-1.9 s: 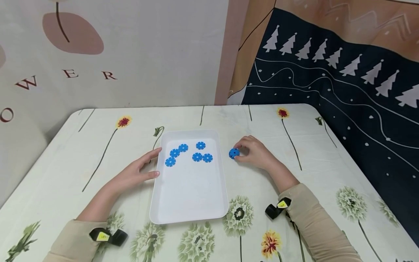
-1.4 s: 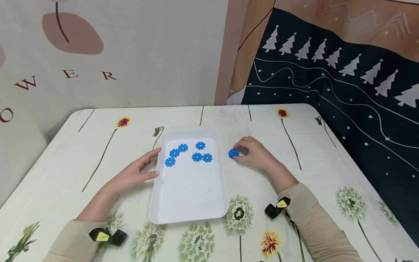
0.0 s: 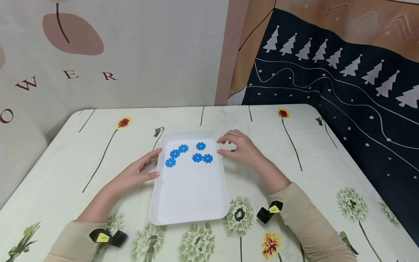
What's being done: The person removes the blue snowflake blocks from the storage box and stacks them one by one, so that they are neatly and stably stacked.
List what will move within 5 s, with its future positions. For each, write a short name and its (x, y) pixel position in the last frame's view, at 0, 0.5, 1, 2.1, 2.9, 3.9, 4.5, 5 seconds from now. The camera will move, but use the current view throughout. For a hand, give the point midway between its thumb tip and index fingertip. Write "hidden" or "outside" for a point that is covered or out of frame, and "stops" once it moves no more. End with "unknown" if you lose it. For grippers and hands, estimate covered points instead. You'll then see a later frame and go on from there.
blue snowflake block: (197, 158) (197, 158) (197, 158) (198, 158) (206, 154) (229, 149) (234, 151) (234, 152)
right hand: (212, 147) (195, 156) (190, 159) (191, 160) (199, 155) (223, 151) (228, 153) (228, 154)

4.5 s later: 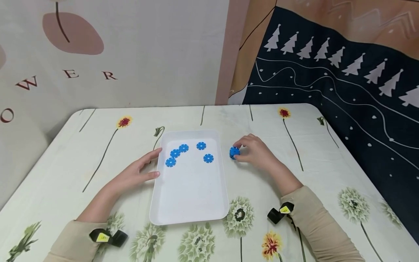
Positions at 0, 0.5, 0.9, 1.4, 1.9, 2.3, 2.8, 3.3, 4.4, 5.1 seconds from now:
right hand: (228, 153) (228, 154) (228, 153) (228, 154) (228, 154) (227, 154) (230, 144) (215, 142) (201, 157) (200, 160)

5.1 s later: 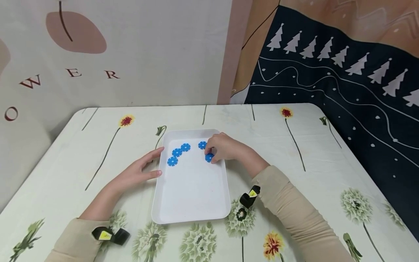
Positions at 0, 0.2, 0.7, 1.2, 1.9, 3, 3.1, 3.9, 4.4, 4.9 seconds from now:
blue snowflake block: (209, 157) (209, 158) (208, 156) (211, 151) (229, 147) (237, 151) (237, 151) (237, 152) stops
right hand: (202, 159) (202, 160) (201, 157) (204, 154) (222, 149) (231, 153) (230, 153) (230, 153) (230, 153) (230, 146)

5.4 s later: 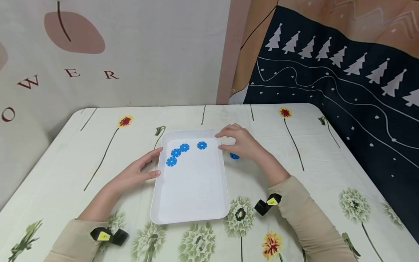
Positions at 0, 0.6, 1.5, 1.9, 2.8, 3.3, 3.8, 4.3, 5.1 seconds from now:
blue snowflake block: (202, 146) (202, 146) (202, 145) (202, 147) (202, 148) (203, 145) (213, 144) (227, 145) (236, 149)
right hand: (211, 142) (197, 145) (194, 147) (194, 148) (194, 149) (195, 148) (206, 145) (219, 147) (229, 150)

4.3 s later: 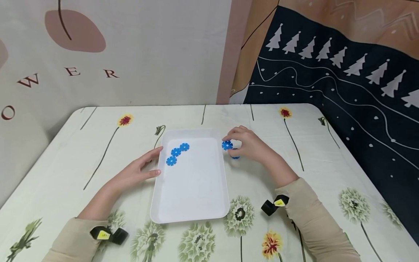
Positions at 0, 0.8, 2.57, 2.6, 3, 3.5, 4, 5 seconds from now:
blue snowflake block: (227, 145) (236, 149) stops
right hand: (220, 146) (229, 150) (229, 153) (229, 153) (229, 152) (227, 142) (200, 145) (167, 159)

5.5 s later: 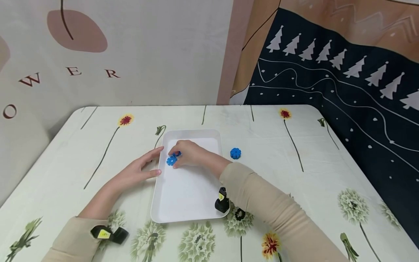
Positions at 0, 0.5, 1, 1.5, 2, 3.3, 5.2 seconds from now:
blue snowflake block: (172, 160) (172, 162) (174, 161) (175, 154) (182, 149) (226, 146) (236, 151)
right hand: (164, 162) (164, 163) (167, 163) (167, 156) (174, 151) (220, 148) (231, 153)

